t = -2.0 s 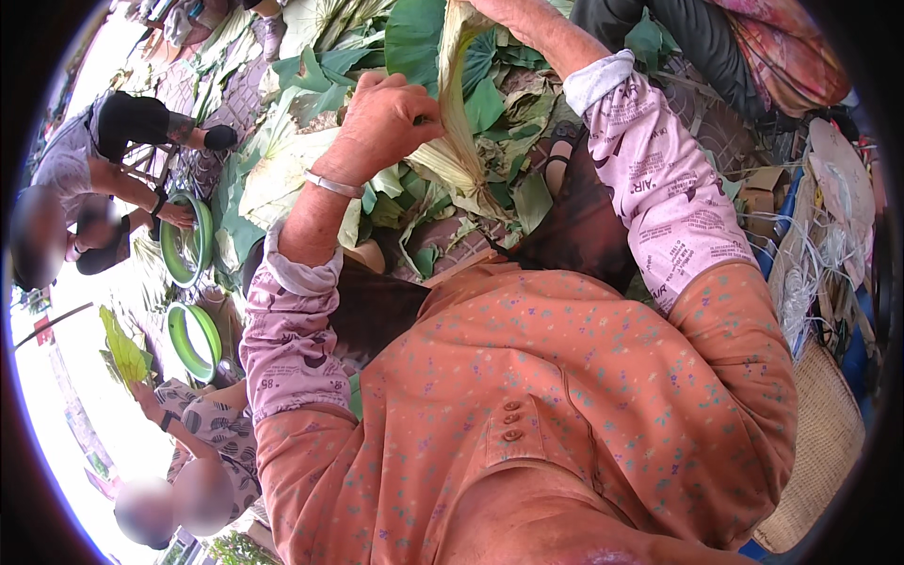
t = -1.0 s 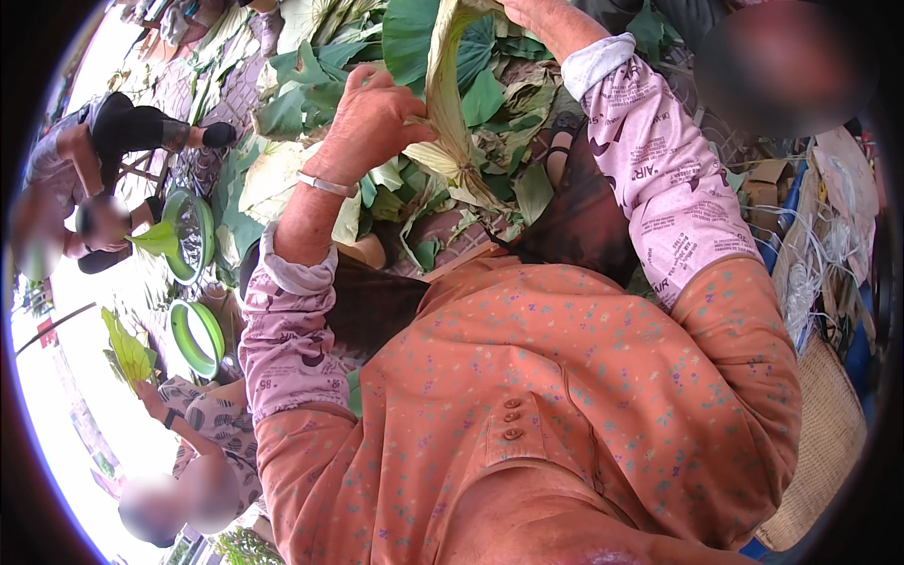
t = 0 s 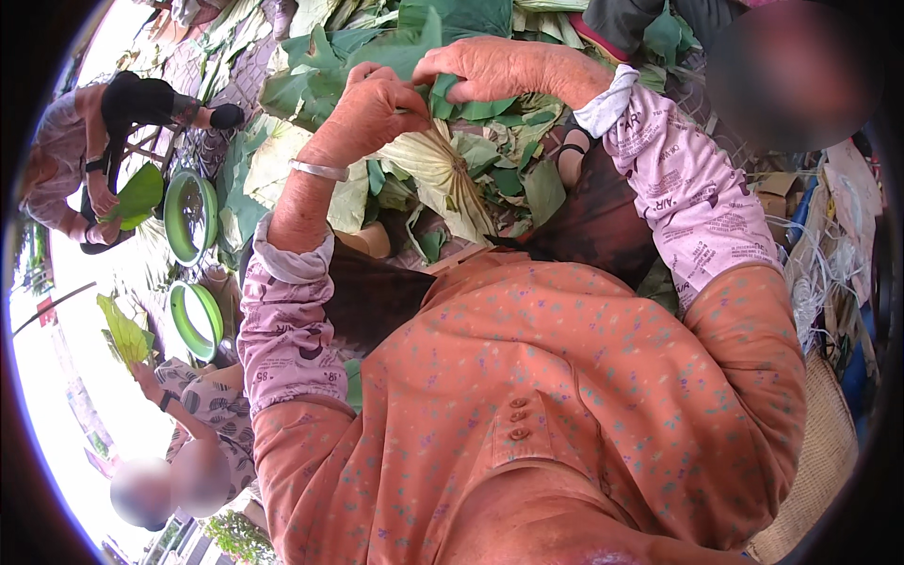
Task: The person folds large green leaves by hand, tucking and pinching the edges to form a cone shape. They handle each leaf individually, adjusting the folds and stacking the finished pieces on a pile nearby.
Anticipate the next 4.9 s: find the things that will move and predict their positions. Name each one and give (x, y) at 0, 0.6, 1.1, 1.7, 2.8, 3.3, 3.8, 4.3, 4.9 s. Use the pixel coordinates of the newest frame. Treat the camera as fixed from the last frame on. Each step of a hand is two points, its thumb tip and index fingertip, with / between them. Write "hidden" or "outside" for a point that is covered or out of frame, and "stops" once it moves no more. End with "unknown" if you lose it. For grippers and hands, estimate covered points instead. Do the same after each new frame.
large pale green lotus leaf: (441, 167) (446, 155) (456, 151) (440, 154) (448, 95) (493, 30) (565, 8) outside (501, 9)
pale fan-shaped lotus leaf piece: hidden hidden hidden hidden (431, 157) (325, 142) (256, 112) (244, 111) (466, 172)
left hand: (418, 128)/(418, 125) (406, 127)/(405, 120) (416, 143)/(423, 128) (419, 138)/(416, 134) (337, 122)/(336, 113) (243, 133)/(242, 125) (171, 144)/(169, 140) (161, 148)/(160, 142) (398, 165)/(397, 163)
right hand: (447, 96)/(416, 81) (462, 87)/(451, 79) (463, 66)/(462, 63) (444, 113)/(412, 94) (478, 57)/(472, 53) outside outside outside outside

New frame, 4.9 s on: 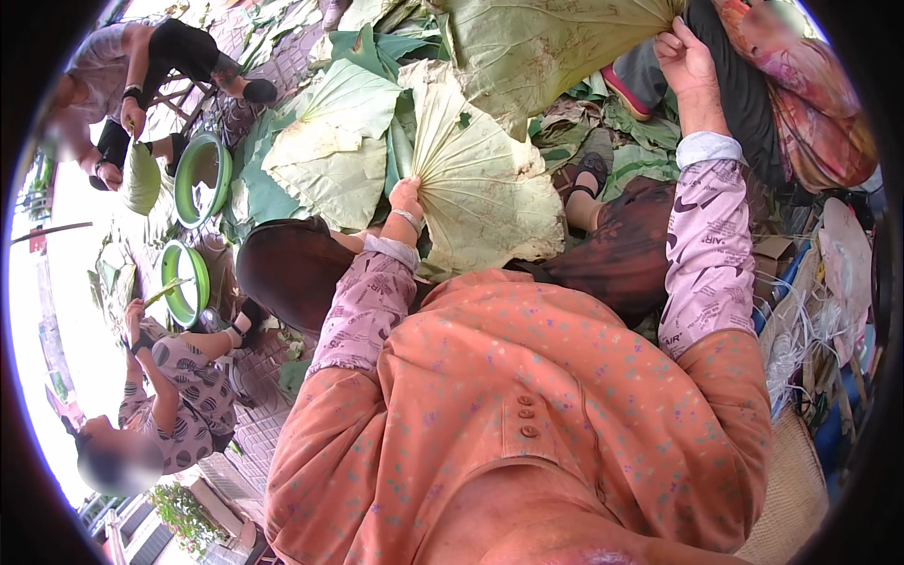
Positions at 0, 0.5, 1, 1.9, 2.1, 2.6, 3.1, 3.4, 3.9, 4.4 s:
large pale green lotus leaf: (544, 45) (500, 5) (477, 24) (471, 36) (479, 44) (478, 47) (473, 40) (474, 31) (472, 25) (475, 23)
pale fan-shaped lotus leaf piece: (480, 191) (479, 220) stops
left hand: (415, 173)/(414, 171) (440, 131)/(441, 114) (371, 41)/(377, 32) (350, 51)/(359, 40) (340, 42)/(359, 35) (355, 51)/(358, 41) (346, 56)/(345, 40) (343, 58)/(341, 43) (344, 58)/(344, 45) (349, 62)/(350, 51)
right hand: (678, 20)/(679, 24) (638, 14)/(636, 16) (628, 15)/(621, 11) (618, 10)/(610, 10) (626, 15)/(616, 11) (620, 16)/(611, 15) (614, 17)/(607, 17) (616, 22)/(604, 18) stops

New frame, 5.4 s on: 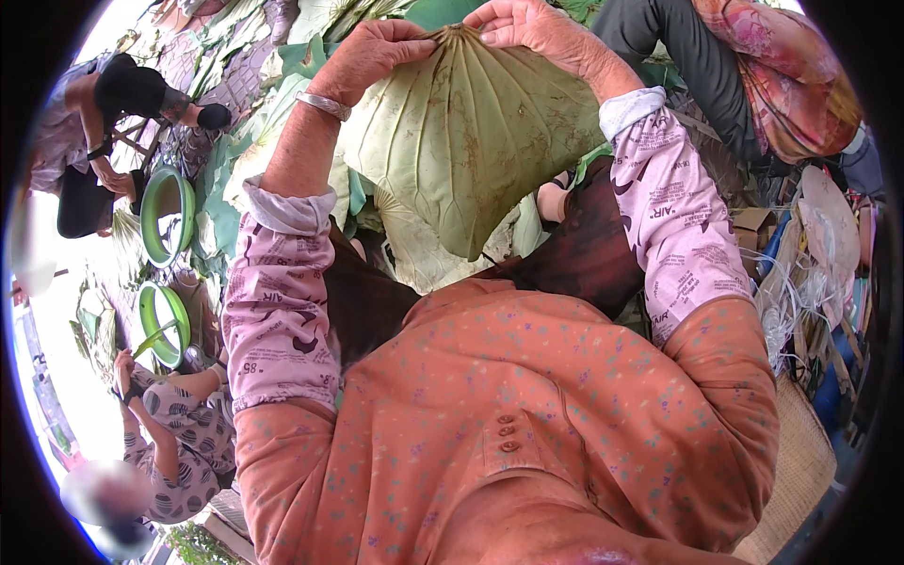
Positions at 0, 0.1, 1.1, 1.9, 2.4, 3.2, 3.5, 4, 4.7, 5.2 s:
large pale green lotus leaf: (463, 130) (465, 132) (462, 134) (458, 146) (447, 143) (444, 147) (443, 146) (446, 152) (445, 141) (449, 144)
left hand: (429, 48)/(433, 43) (429, 47)/(433, 44) (446, 51)/(445, 45) (438, 47)/(432, 43) (438, 45)/(435, 40) (433, 55)/(431, 50) (431, 48)/(422, 42) (424, 45)/(418, 46) (436, 81)/(446, 69) (436, 81)/(441, 79)
right hand: (481, 34)/(468, 28) (480, 39)/(464, 29) (461, 46)/(456, 39) (451, 34)/(450, 34) (449, 36)/(448, 33) (445, 46)/(441, 38) (438, 34)/(443, 28) (442, 44)/(447, 32) (461, 73)/(458, 65) (460, 72)/(451, 68)

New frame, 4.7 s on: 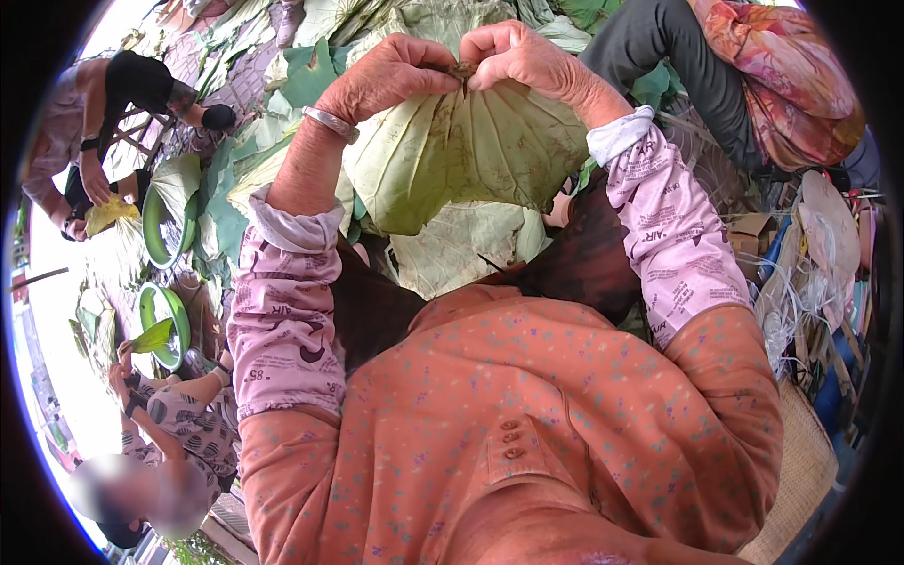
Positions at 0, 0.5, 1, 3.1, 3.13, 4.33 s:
large pale green lotus leaf: (459, 148) (464, 151) (459, 173) (517, 66) (524, 64) (489, 131)
green fan-shaped lotus leaf piece: hidden hidden hidden (323, 98) (319, 96) (402, 157)
left hand: (451, 88)/(460, 76) (452, 88)/(456, 86) (449, 69)/(445, 71) (221, 48)/(218, 45) (212, 53)/(209, 50) (403, 82)/(415, 66)
right hand: (477, 81)/(473, 72) (477, 80)/(467, 76) (467, 70)/(463, 61) (598, 0)/(593, 2) (609, 3)/(603, 4) (429, 60)/(433, 51)

